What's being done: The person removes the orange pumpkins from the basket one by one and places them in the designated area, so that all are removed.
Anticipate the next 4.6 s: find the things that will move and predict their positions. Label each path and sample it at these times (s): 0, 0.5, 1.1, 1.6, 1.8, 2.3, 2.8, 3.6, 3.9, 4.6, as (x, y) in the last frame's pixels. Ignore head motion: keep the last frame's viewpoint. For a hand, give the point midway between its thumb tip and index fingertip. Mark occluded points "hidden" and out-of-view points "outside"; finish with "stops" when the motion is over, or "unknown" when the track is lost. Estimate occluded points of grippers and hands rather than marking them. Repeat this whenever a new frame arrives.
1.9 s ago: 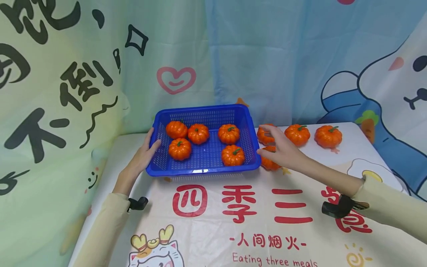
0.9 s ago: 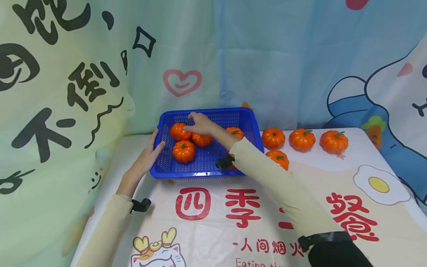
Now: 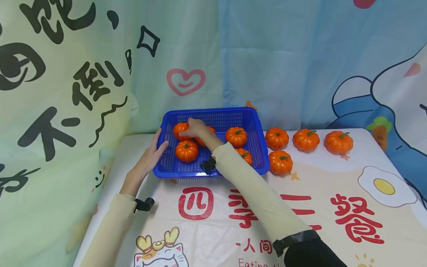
small orange pumpkin: (183, 131) (182, 131) (214, 155) (238, 160) (255, 155) (275, 152) (282, 144) (284, 142) (286, 142) (292, 143)
right hand: (191, 127) (190, 130) (224, 153) (248, 159) (265, 156) (284, 152) (290, 144) (293, 140) (293, 141) (297, 139)

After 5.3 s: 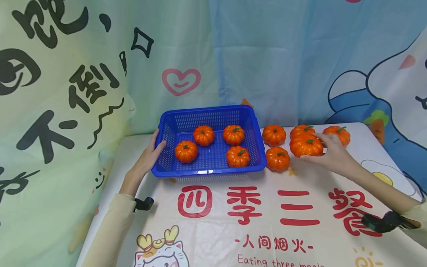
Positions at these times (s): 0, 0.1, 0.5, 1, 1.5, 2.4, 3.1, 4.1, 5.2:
small orange pumpkin: (306, 146) (312, 148) (316, 159) (312, 159) stops
right hand: (309, 144) (314, 147) (318, 156) (314, 158) (314, 159) (292, 146) (242, 139) (208, 132) (209, 133)

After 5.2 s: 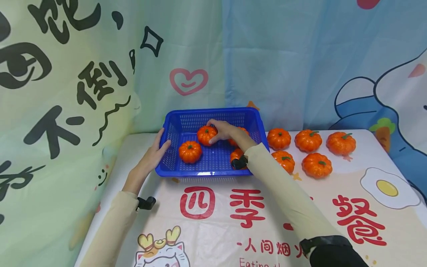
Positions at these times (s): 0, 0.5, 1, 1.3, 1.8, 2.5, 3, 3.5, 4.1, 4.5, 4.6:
small orange pumpkin: (207, 135) (207, 135) (201, 132) (203, 160) (237, 196) (320, 168) (362, 167) (358, 171) stops
right hand: (213, 135) (214, 133) (210, 130) (214, 157) (247, 192) (328, 169) (370, 169) stops

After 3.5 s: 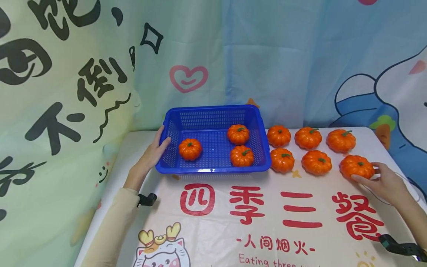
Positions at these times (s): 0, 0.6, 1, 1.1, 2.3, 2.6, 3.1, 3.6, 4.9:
small orange pumpkin: (238, 134) (238, 134) (238, 134) (238, 134) (238, 134) (237, 135) (236, 134) (235, 134) (246, 170)
right hand: (365, 171) (365, 170) (365, 170) (366, 168) (249, 137) (242, 132) (240, 134) (239, 134) (255, 170)

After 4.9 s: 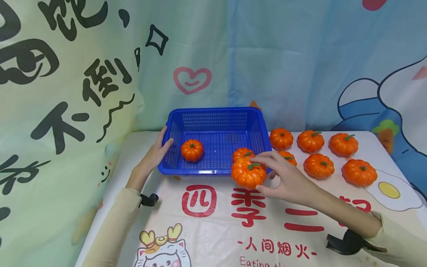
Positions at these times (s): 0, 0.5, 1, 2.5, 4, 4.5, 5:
small orange pumpkin: (249, 172) (291, 187) (290, 192) stops
right hand: (257, 172) (296, 187) (295, 192) (295, 192) (234, 155) (219, 126) (206, 135)

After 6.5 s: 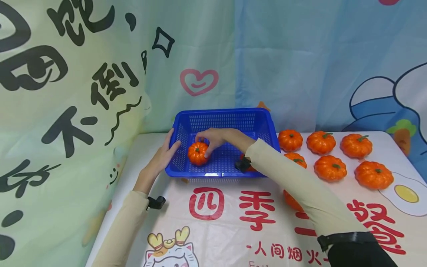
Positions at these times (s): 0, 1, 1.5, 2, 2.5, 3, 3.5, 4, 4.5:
small orange pumpkin: (198, 154) (215, 179) (238, 218) (291, 191) (333, 201) (340, 200) stops
right hand: (206, 150) (225, 175) (248, 210) (303, 187) (343, 200) (348, 198) (345, 201) (345, 201) (351, 196)

